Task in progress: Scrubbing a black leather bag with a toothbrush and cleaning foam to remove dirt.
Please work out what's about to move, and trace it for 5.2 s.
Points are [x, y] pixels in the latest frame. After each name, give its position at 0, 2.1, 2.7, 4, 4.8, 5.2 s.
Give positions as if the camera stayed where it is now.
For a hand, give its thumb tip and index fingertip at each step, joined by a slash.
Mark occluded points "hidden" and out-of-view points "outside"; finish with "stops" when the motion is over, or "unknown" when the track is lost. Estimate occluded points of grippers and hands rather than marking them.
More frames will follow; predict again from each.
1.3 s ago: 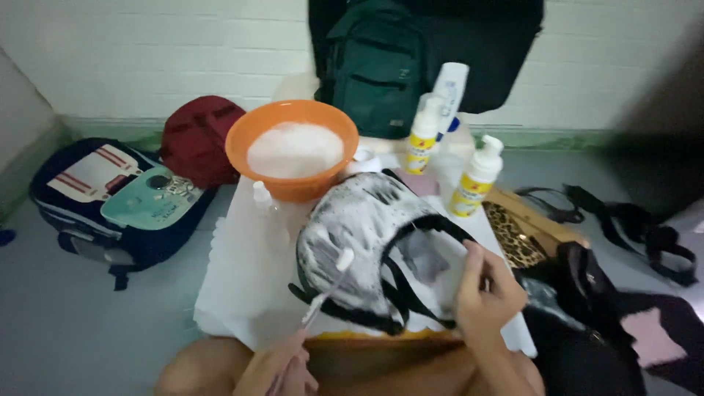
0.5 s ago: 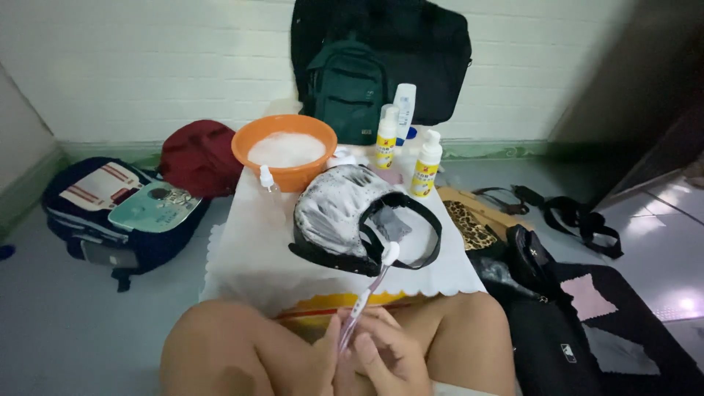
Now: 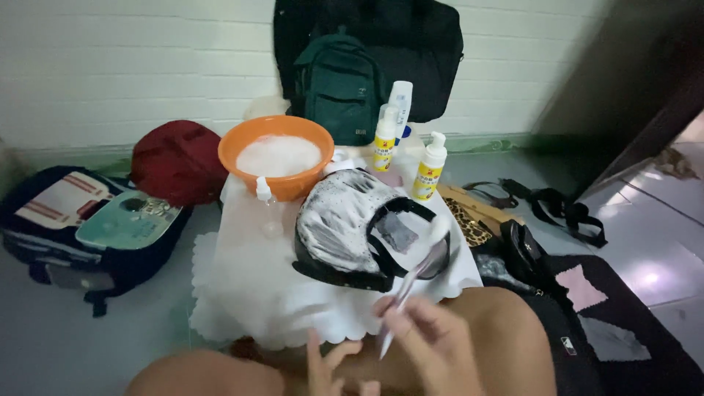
purple and white toothbrush: [407, 286] [426, 170] [444, 175] [502, 353] [465, 334] [469, 310]
left hand: [367, 390]/[310, 343] [310, 386]/[314, 358] [328, 368]/[328, 338] [349, 366]/[331, 277] [385, 375]/[351, 279] [394, 366]/[365, 277]
right hand: [391, 319]/[377, 318] [428, 159]/[446, 171] [463, 176]/[477, 188] [539, 388]/[513, 351] [491, 357]/[473, 331] [484, 342]/[469, 317]

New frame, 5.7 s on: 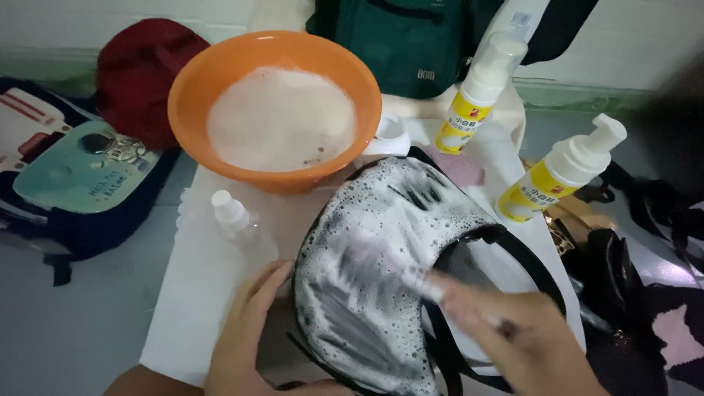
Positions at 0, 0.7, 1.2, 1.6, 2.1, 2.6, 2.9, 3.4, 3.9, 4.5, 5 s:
purple and white toothbrush: [426, 287] [421, 245] [427, 238] [423, 247] [426, 248] [433, 265] [419, 272] [408, 252] [412, 219] [389, 222] [377, 221]
left hand: [348, 391]/[292, 267] [307, 349]/[282, 263] [292, 338]/[268, 262] [290, 339]/[264, 262] [292, 346]/[262, 265] [288, 344]/[260, 263] [294, 342]/[260, 262] [298, 341]/[262, 261] [298, 342]/[263, 260] [291, 344]/[263, 264] [301, 343]/[263, 263]
right hand: [455, 310]/[431, 274] [448, 272]/[439, 235] [452, 272]/[440, 257] [452, 273]/[436, 261] [457, 272]/[441, 261] [461, 288]/[449, 264] [450, 284]/[427, 256] [436, 273]/[416, 261] [431, 247]/[412, 213] [413, 239]/[388, 209] [407, 233]/[380, 209]

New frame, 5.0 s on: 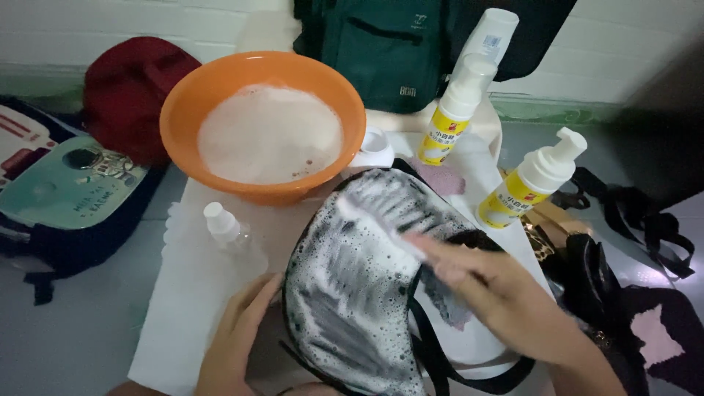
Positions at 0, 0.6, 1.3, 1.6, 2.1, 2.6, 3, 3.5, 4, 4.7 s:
purple and white toothbrush: [411, 249] [434, 280] [463, 292] [447, 304] [447, 246] [339, 139] [322, 144] [331, 137] [331, 112] [406, 153]
left hand: [316, 377]/[281, 283] [296, 378]/[278, 284] [328, 390]/[278, 281] [329, 393]/[277, 277] [334, 394]/[285, 279] [326, 390]/[275, 282] [325, 389]/[276, 282] stops
right hand: [447, 268]/[416, 235] [473, 303]/[433, 268] [497, 325]/[462, 289] [488, 331]/[448, 303] [499, 252]/[449, 243] [347, 134]/[353, 129] [330, 128]/[345, 131] [330, 129]/[336, 111] [331, 106]/[339, 91] [417, 140]/[407, 143]

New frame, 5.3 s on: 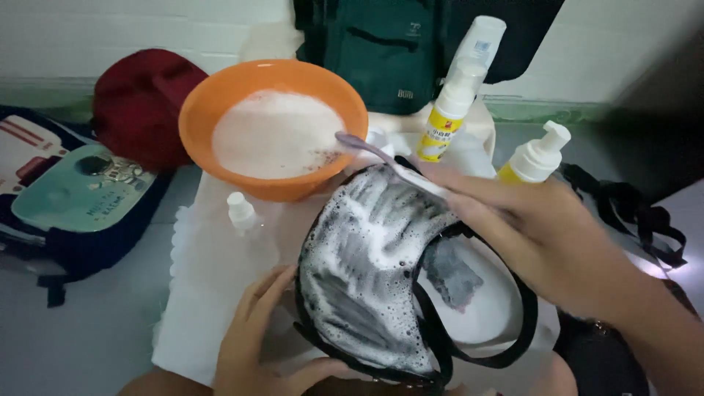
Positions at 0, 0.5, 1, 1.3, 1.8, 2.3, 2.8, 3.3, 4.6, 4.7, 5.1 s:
purple and white toothbrush: [420, 181] [453, 299] [471, 293] [467, 319] [453, 325] [412, 291] [399, 243] [396, 248] [467, 256] [460, 289] [482, 262]
right hand: [461, 223]/[429, 193] [501, 321]/[463, 286] [516, 334]/[478, 307] [519, 337]/[484, 322] [493, 331]/[466, 320] [454, 302]/[428, 278] [431, 280]/[402, 248] [433, 283]/[403, 254] [504, 305]/[475, 276] [506, 313]/[477, 292] [516, 304]/[491, 265]

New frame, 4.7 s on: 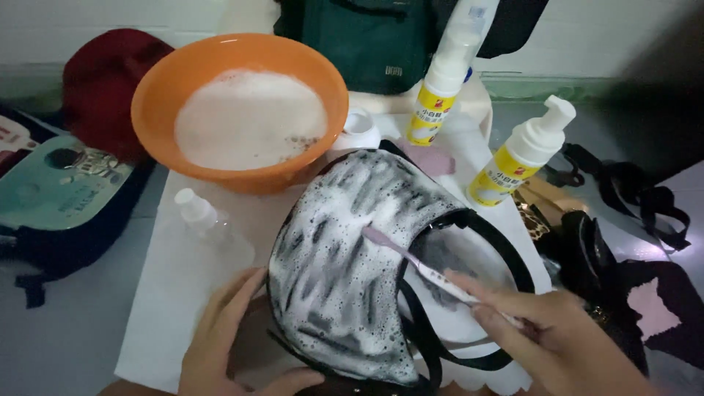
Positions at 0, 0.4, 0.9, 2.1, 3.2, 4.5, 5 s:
purple and white toothbrush: [443, 283] [469, 253] [438, 244] [418, 197] [420, 267] [490, 240] [491, 248]
right hand: [492, 310]/[462, 286] [504, 299]/[478, 256] [472, 269]/[451, 272] [443, 233]/[416, 201] [467, 290]/[430, 258] [521, 293]/[501, 262] [520, 297]/[499, 262]

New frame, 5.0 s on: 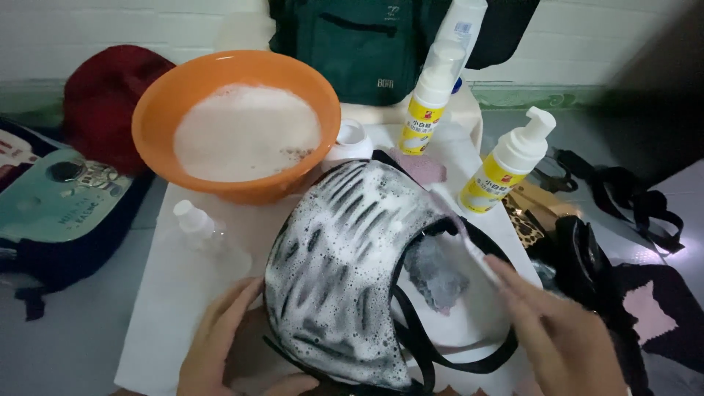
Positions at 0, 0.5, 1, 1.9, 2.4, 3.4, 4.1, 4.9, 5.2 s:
purple and white toothbrush: [480, 259] [453, 279] [415, 272] [385, 262] [369, 273] [387, 245] [392, 244] [454, 241] [458, 276]
right hand: [508, 306]/[488, 272] [496, 312]/[474, 302] [455, 286]/[424, 253] [426, 274]/[396, 253] [414, 271]/[383, 254] [429, 260]/[403, 233] [434, 266]/[409, 234] [488, 275]/[460, 260] [498, 295]/[470, 277]

